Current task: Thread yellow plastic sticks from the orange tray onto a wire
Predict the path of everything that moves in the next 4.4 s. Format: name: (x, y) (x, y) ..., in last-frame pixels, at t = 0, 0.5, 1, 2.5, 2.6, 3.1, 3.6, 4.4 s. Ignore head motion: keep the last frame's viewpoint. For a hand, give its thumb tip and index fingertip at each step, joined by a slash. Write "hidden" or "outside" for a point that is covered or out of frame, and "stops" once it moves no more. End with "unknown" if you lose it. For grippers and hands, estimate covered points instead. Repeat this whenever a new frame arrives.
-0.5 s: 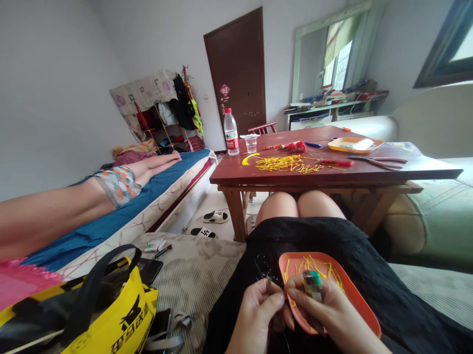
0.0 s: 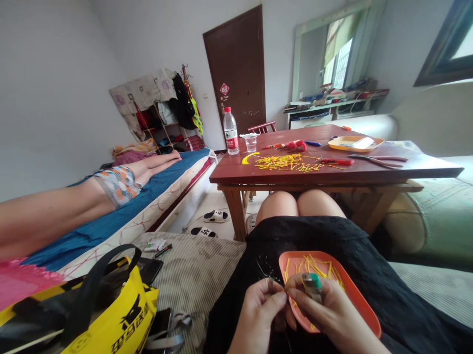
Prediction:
green-topped lighter: (312, 287) (312, 286) (301, 276) (303, 280) (303, 282) (301, 282) (302, 281) (305, 288)
yellow plastic stick: hidden hidden hidden (284, 280) (284, 281) (282, 282) (282, 281) (289, 288)
left hand: (286, 291)/(285, 300) (284, 291)/(284, 302) (279, 286)/(278, 296) (277, 282)/(275, 286) (276, 282)/(273, 287) (277, 282)/(273, 288) (279, 283)/(275, 288) (284, 285)/(283, 300)
right hand: (283, 289)/(290, 301) (287, 286)/(292, 298) (289, 290)/(286, 282) (285, 286)/(298, 310) (285, 288)/(300, 311) (282, 288)/(298, 310) (285, 286)/(302, 316) (281, 298)/(282, 293)

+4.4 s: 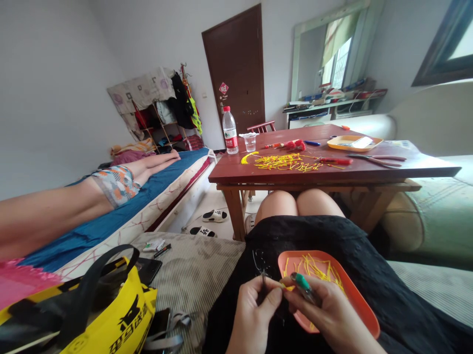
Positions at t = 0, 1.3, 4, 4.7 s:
green-topped lighter: (304, 288) (299, 303) (304, 306) (303, 299)
bundle of thin dark wires: (264, 278) (279, 295) (262, 308) (256, 297)
yellow plastic stick: (288, 288) hidden (291, 319) (268, 305)
left hand: (283, 285)/(282, 300) (286, 317)/(282, 318) (295, 324)/(286, 335) (282, 307)/(278, 311)
right hand: (281, 298)/(281, 293) (285, 327)/(291, 322) (293, 328)/(299, 353) (289, 309)/(298, 341)

